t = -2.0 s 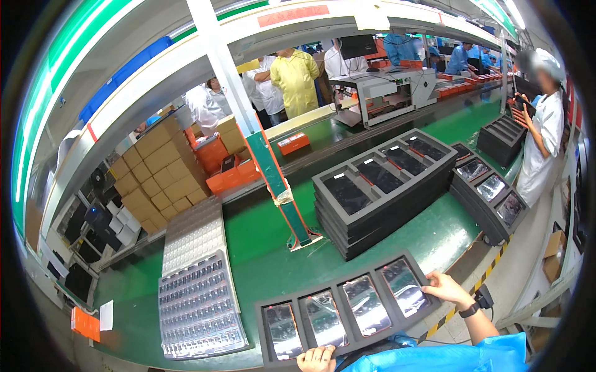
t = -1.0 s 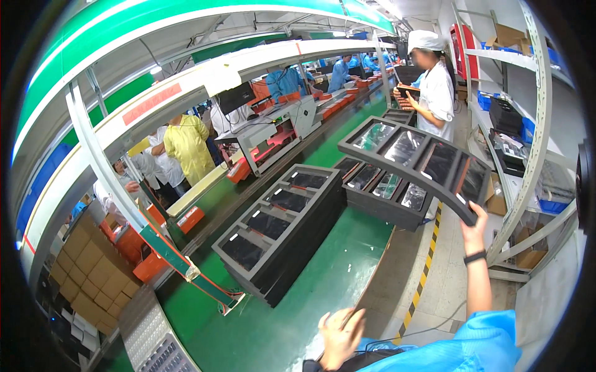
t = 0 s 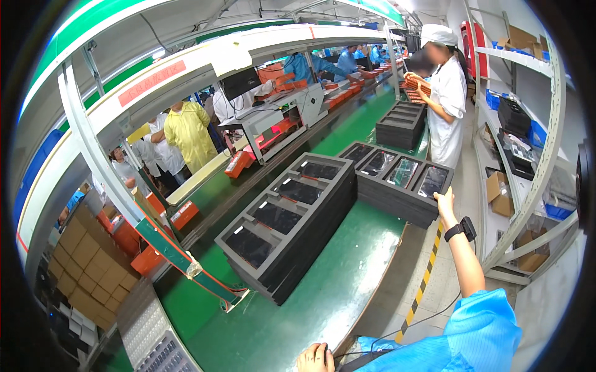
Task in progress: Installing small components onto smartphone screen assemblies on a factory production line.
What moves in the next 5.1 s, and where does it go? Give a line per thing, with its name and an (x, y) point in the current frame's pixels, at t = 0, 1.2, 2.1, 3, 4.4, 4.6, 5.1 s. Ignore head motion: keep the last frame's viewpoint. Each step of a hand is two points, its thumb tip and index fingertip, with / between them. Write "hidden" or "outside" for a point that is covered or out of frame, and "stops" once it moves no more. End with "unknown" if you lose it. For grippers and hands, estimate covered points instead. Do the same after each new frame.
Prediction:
black foam tray of phones: (287, 204) (303, 286) (302, 343) (292, 370) (332, 316) (324, 314) (305, 330)
orange-edged smartphone: (318, 170) (359, 235) (340, 292) (377, 346) (296, 356) (285, 349) (269, 365)
orange-edged smartphone: (299, 191) (326, 268) (317, 326) (319, 365) (323, 327) (314, 325) (290, 345)
orange-edged smartphone: (277, 217) (287, 305) (289, 359) outside (343, 300) (335, 301) (316, 317)
orange-edged smartphone: (250, 246) (251, 335) outside outside (363, 270) (358, 272) (340, 287)
left hand: (328, 353)/(323, 346) (245, 371)/(265, 354) outside outside (269, 358)/(255, 350) (268, 357)/(247, 348) outside
right hand: (434, 194)/(446, 185) (351, 315)/(335, 318) (362, 277)/(362, 266) (369, 288)/(344, 307) (386, 289)/(371, 305) (376, 294)/(370, 318) outside

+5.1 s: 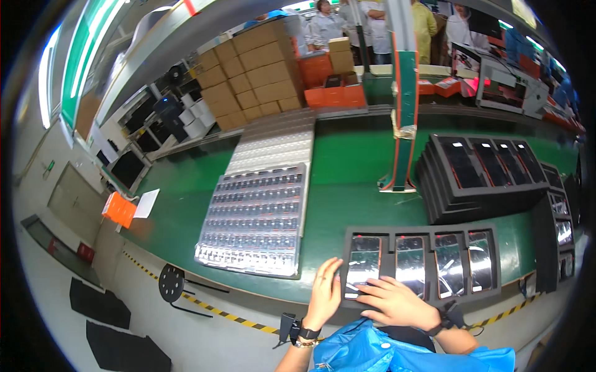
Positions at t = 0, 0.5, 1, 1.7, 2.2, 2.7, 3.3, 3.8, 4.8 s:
small dark component: hidden hidden hidden (349, 246) (351, 241) (360, 241) hidden hidden hidden
left hand: (336, 277)/(338, 261) (237, 213)/(236, 209) (239, 201)/(233, 202) (350, 246)/(345, 244) (352, 240)/(348, 242) (359, 235)/(355, 238) (360, 236)/(357, 238) (355, 232)/(357, 236) (360, 251)/(359, 239)
right hand: (366, 315)/(367, 300) (352, 314)/(348, 299) (349, 313)/(350, 298) (345, 310)/(348, 297) (358, 307)/(358, 296) (357, 307)/(355, 296) (358, 308)/(356, 296) (355, 306)/(355, 293) (372, 300)/(373, 279)

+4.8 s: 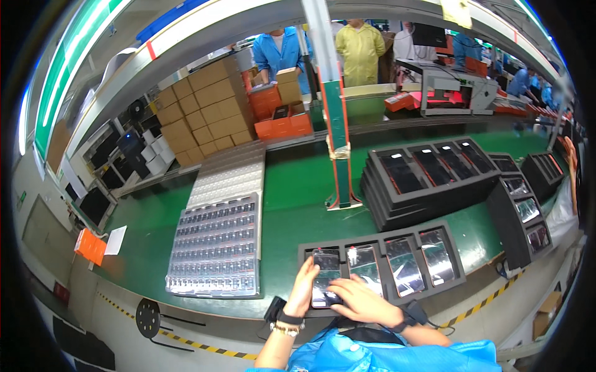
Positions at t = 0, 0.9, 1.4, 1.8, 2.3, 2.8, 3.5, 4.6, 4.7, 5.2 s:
small dark component: hidden hidden hidden hidden (354, 261) (354, 254) (358, 248) hidden hidden hidden
left hand: (317, 267)/(315, 256) (200, 233)/(194, 233) (196, 233)/(191, 233) (300, 248)/(301, 244) (350, 263)/(352, 255) (350, 256)/(353, 250) (345, 251)/(355, 249) (353, 250)/(359, 237) (358, 249)/(367, 241) (367, 249)/(372, 242)
right hand: (334, 309)/(331, 289) (361, 310)/(359, 299) (362, 308)/(360, 297) (362, 306)/(365, 298) (362, 302)/(364, 292) stops

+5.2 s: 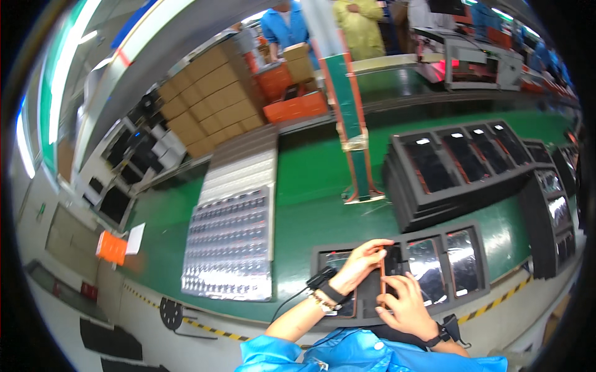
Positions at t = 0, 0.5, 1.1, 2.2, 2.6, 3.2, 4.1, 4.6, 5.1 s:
orange-edged smartphone: (391, 272) (391, 271) (386, 287) stops
orange-edged smartphone: (426, 271) (426, 271) (423, 269) (423, 267) (425, 264) (430, 261) (432, 259) (431, 266) (429, 278)
small dark component: hidden hidden hidden (398, 260) (396, 255) (414, 247) hidden hidden hidden
left hand: (386, 251)/(392, 242) (382, 260)/(384, 242) (205, 232)/(200, 232) (402, 259)/(400, 259) (399, 251)/(399, 251) (413, 244)/(412, 245) (423, 242)/(421, 238) (378, 243)/(379, 239) (203, 235)/(197, 232)
right hand: (377, 312)/(381, 301) (377, 312)/(381, 303) (408, 288)/(409, 274) (411, 306)/(415, 299) (412, 287)/(413, 273) (425, 282)/(421, 272) (429, 280)/(427, 269) (423, 286)/(422, 279) (471, 275)/(482, 255)

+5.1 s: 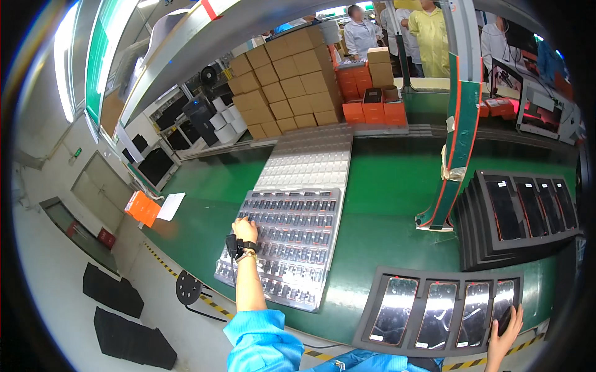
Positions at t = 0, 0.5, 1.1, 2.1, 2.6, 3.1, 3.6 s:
orange-edged smartphone: (504, 305) (504, 307) (499, 304) (512, 298) (513, 297) (513, 297) (508, 300)
small dark component: hidden hidden (453, 281) (507, 285) hidden hidden hidden
left hand: (253, 221)/(248, 217) (272, 205)/(272, 206) (454, 285)/(447, 280) (501, 287)/(507, 286) (502, 285)/(507, 284) (509, 282)/(512, 275) (504, 286)/(505, 273)
right hand: (501, 325)/(516, 308) (503, 323)/(514, 309) (485, 324)/(510, 306) (504, 316)/(512, 304) (504, 315)/(513, 304) (507, 315)/(514, 304) (499, 316)/(508, 305)

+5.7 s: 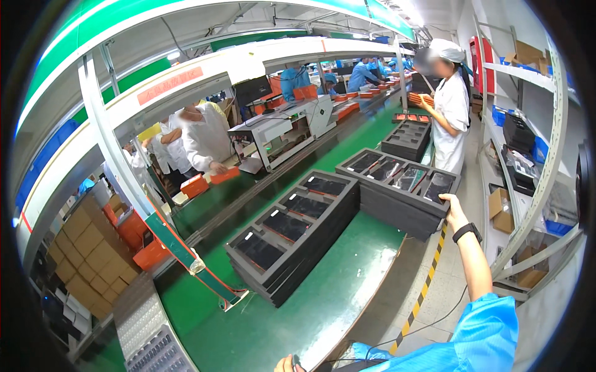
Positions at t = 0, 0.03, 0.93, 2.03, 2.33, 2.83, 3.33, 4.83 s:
black foam tray of phones: (297, 214) (297, 214) (297, 214) (313, 298) (361, 307) (312, 340) (304, 331) (304, 331)
orange-edged smartphone: (324, 185) (324, 185) (324, 185) (285, 258) (306, 276) (245, 366) (263, 371) (261, 363)
left hand: (297, 367)/(289, 358) (297, 367)/(289, 358) (301, 366)/(294, 359) (266, 316)/(286, 306) (284, 297)/(299, 293) outside outside (172, 364)/(171, 361)
right hand: (443, 195)/(442, 195) (442, 195)/(441, 195) (439, 186)/(449, 188) outside (487, 327)/(489, 312) (385, 291)/(374, 260) (304, 360)/(288, 351) outside

